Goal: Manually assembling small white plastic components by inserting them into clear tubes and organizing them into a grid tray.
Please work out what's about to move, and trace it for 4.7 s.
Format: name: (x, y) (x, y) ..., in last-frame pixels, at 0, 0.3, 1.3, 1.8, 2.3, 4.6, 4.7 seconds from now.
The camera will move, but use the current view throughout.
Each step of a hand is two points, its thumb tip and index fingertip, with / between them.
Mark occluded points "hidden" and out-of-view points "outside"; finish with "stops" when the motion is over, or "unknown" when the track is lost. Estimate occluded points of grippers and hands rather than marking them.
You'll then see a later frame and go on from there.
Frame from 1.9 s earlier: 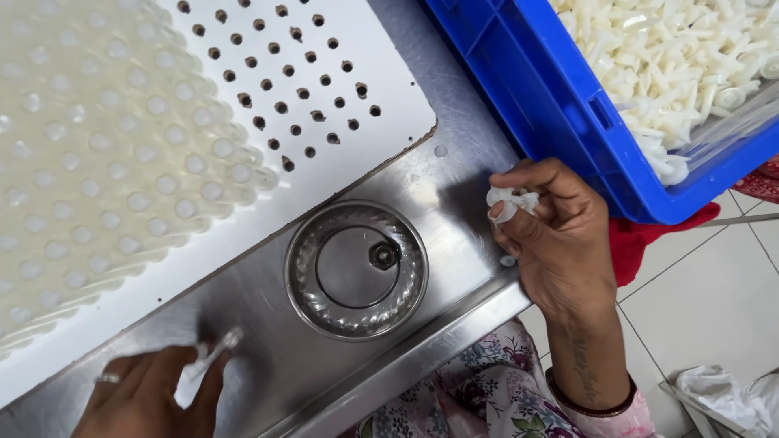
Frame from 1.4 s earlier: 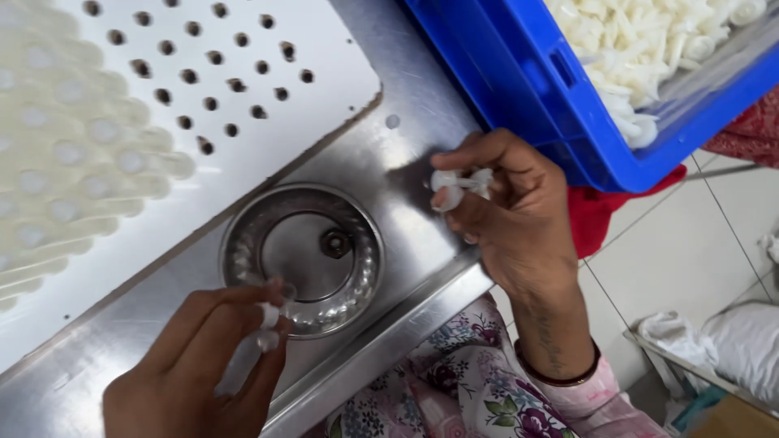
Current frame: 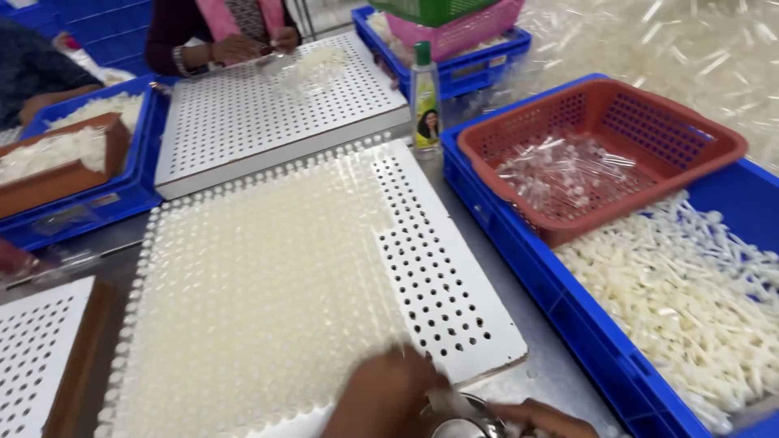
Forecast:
handful of white plastic applicators: hidden outside (614, 416) (631, 411) (612, 404) outside outside
left hand: (428, 385)/(440, 364) (392, 224)/(390, 215) unknown

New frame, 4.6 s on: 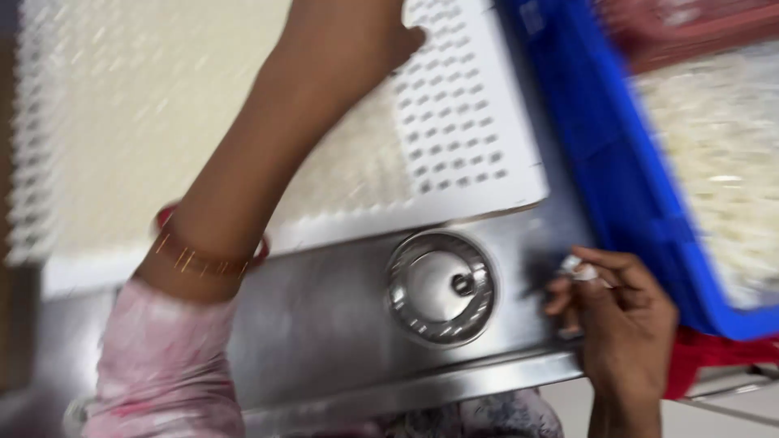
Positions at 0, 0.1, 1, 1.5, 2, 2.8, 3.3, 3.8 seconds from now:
red perforated plastic basket: (694, 27) (694, 27) (694, 27) (694, 27) (694, 27) (694, 27) (694, 27) outside
handful of white plastic applicators: (577, 270) (547, 290) (549, 288) (534, 297) (515, 335) hidden hidden hidden
clear plastic tube: hidden hidden (417, 346) (465, 305) (460, 335) hidden hidden hidden
right hand: (579, 274)/(575, 253) (550, 288)/(552, 270) (546, 287)/(550, 280) (525, 301)/(536, 295) (534, 345)/(530, 327) (681, 293)/(706, 301) outside outside

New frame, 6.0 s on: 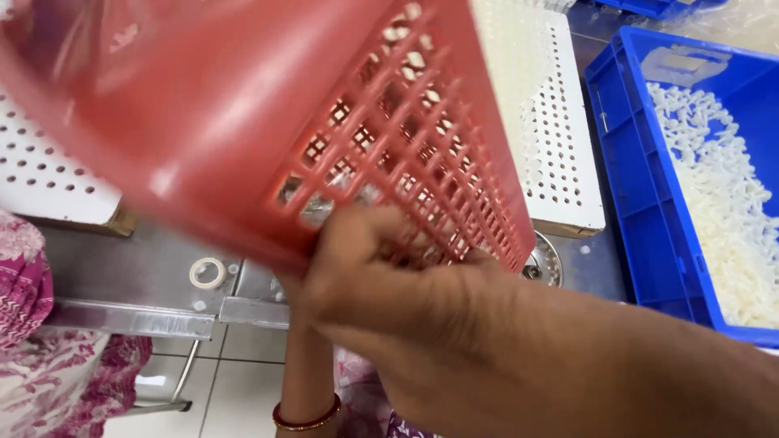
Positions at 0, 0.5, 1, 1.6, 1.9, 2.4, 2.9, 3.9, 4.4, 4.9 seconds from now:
red perforated plastic basket: hidden (624, 74) outside (703, 163) stops
handful of white plastic applicators: hidden hidden hidden hidden outside (767, 287) (748, 305) (597, 316) (604, 294) (578, 295)
clear plastic tube: hidden hidden hidden hidden (466, 222) (497, 259) (521, 215) (568, 129) hidden hidden
left hand: (271, 182)/(275, 170) (310, 197)/(287, 188) (353, 207)/(337, 187) (452, 227)/(459, 210) (455, 232)/(462, 217) (499, 267)/(498, 255) (536, 284)/(536, 273) (562, 136)/(562, 125) (515, 146)/(525, 121) (418, 252)/(424, 237)

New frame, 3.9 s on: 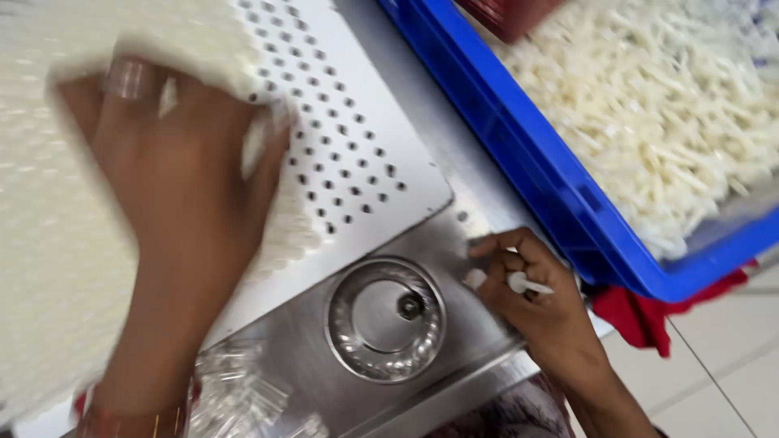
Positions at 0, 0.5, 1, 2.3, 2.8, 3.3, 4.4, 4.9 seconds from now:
handful of white plastic applicators: (521, 283) (501, 273) (482, 273) (498, 270) (511, 256) (470, 277) (524, 345) (518, 272)
clear plastic tube: hidden hidden (263, 372) (242, 105) hidden hidden hidden hidden
clear plastic tube: hidden hidden hidden hidden hidden (236, 346) (410, 364) hidden
left hand: (279, 135)/(256, 128) (244, 189)/(218, 153) (250, 374)/(243, 357) (235, 121)/(221, 118) (234, 235)/(206, 212) (233, 366)/(220, 357) (407, 375)/(403, 354) unknown
right hand: (474, 281)/(475, 259) (484, 275)/(472, 230) (461, 275)/(468, 266) (506, 283)/(489, 247) (500, 266)/(512, 246) (470, 284)/(465, 273) (470, 366)/(465, 363) (521, 278)/(519, 258)

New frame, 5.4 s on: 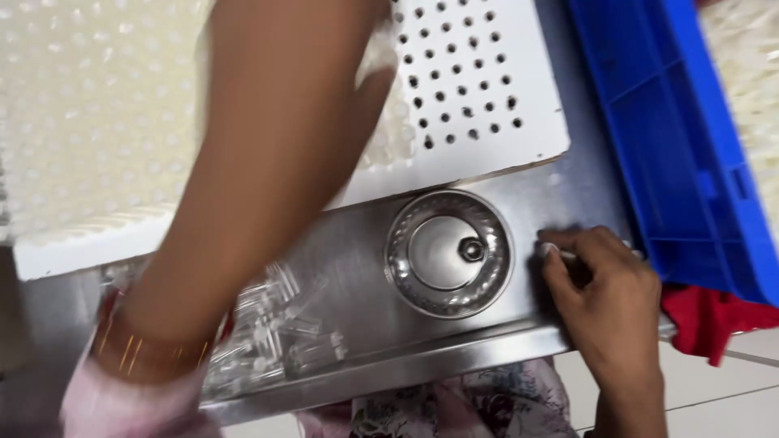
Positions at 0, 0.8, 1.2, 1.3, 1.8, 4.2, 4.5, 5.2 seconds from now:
handful of white plastic applicators: (562, 253) (564, 251) (581, 264) (583, 259) (530, 320) hidden hidden hidden
clear plastic tube: hidden hidden hidden hidden hidden hidden (368, 284) (464, 256)
left hand: (372, 115)/(348, 105) (446, 297)/(469, 281) (451, 287)/(474, 268) (448, 287)/(471, 267) (443, 316)/(452, 293) (322, 307)/(333, 298) (372, 296)/(379, 280) (466, 274)/(469, 255)
right hand: (558, 249)/(565, 237) (544, 239)/(557, 236) (555, 257)/(562, 246) (559, 257)/(566, 248) (538, 324)/(548, 322) unknown

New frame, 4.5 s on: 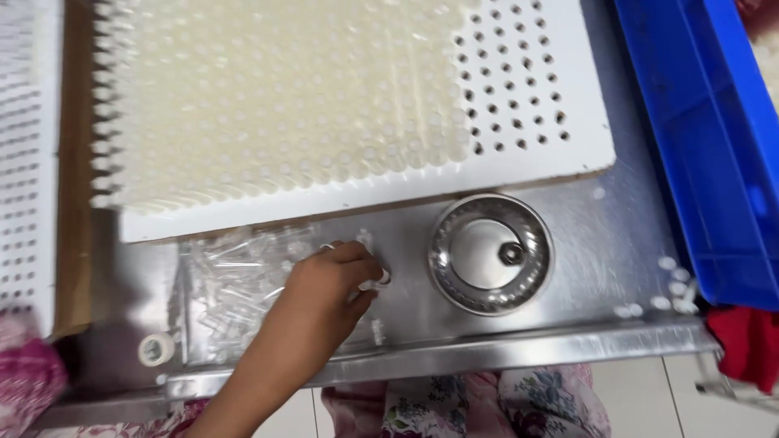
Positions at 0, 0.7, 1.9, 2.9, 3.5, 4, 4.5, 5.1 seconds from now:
handful of white plastic applicators: hidden (571, 311) (593, 239) (586, 224) (547, 283) (625, 239) (610, 224) (606, 235)
clear plastic tube: (370, 285) (463, 260) hidden hidden hidden hidden hidden hidden
clear plastic tube: hidden hidden hidden hidden (475, 279) (437, 8) hidden hidden
left hand: (374, 297)/(381, 281) (465, 277)/(468, 259) outside (447, 297)/(472, 272) (462, 276)/(466, 263) (424, 33)/(420, 18) (369, 238)/(347, 197) (342, 286)/(313, 243)

